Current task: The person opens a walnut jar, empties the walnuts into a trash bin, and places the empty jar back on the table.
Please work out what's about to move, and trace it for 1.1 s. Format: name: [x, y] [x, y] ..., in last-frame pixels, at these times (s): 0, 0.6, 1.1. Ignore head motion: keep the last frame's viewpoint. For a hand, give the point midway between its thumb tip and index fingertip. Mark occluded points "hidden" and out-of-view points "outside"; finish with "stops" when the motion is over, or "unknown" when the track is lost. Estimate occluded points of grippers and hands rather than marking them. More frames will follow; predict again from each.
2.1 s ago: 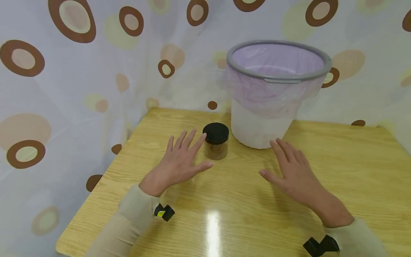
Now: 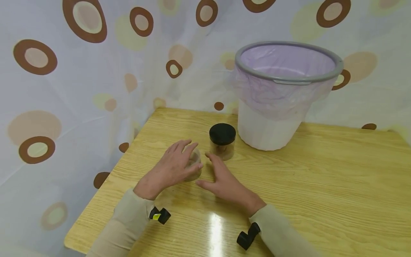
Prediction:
right hand: [206, 164] [197, 159] [193, 156]

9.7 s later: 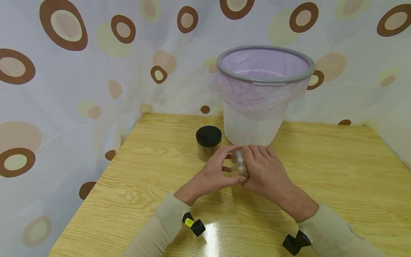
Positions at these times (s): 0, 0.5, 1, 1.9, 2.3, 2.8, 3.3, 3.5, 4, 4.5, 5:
clear round jar lid: [240, 163] [237, 167] [239, 165] [237, 166] [240, 167] [238, 167] [236, 168] [237, 167] [235, 168] [233, 169] [230, 172]

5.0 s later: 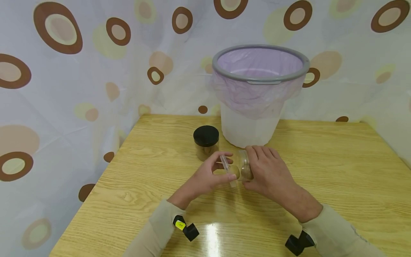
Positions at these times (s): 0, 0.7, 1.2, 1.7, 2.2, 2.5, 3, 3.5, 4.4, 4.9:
clear plastic jar: [247, 165] [248, 165] [247, 165] [248, 164] [249, 164] [250, 163] [252, 160] [256, 156] [262, 146] [269, 137]
clear round jar lid: [227, 171] [226, 167] [229, 168] [227, 168] [223, 169] [221, 170] [220, 182] [217, 184] stops
bunch of brown walnuts: hidden hidden hidden hidden hidden hidden hidden hidden [261, 146] [268, 137]
left hand: [238, 163] [236, 158] [238, 160] [236, 159] [230, 162] [231, 166] [231, 178] [229, 182] [227, 153] [223, 109]
right hand: [249, 166] [250, 165] [249, 165] [250, 165] [251, 163] [253, 162] [256, 159] [260, 155] [264, 146] [272, 137]

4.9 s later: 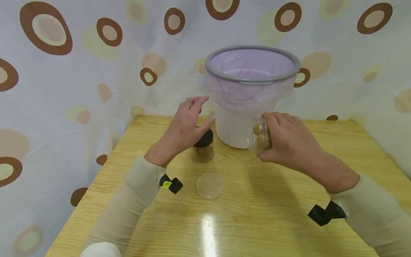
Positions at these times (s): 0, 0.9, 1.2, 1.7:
clear plastic jar: [262, 136] [271, 106] [275, 88] [282, 57]
bunch of brown walnuts: [261, 136] [270, 107] [275, 91] [282, 59]
left hand: [216, 109] [226, 61] [227, 58] [237, 54]
right hand: [265, 136] [270, 109] [275, 95] [284, 65]

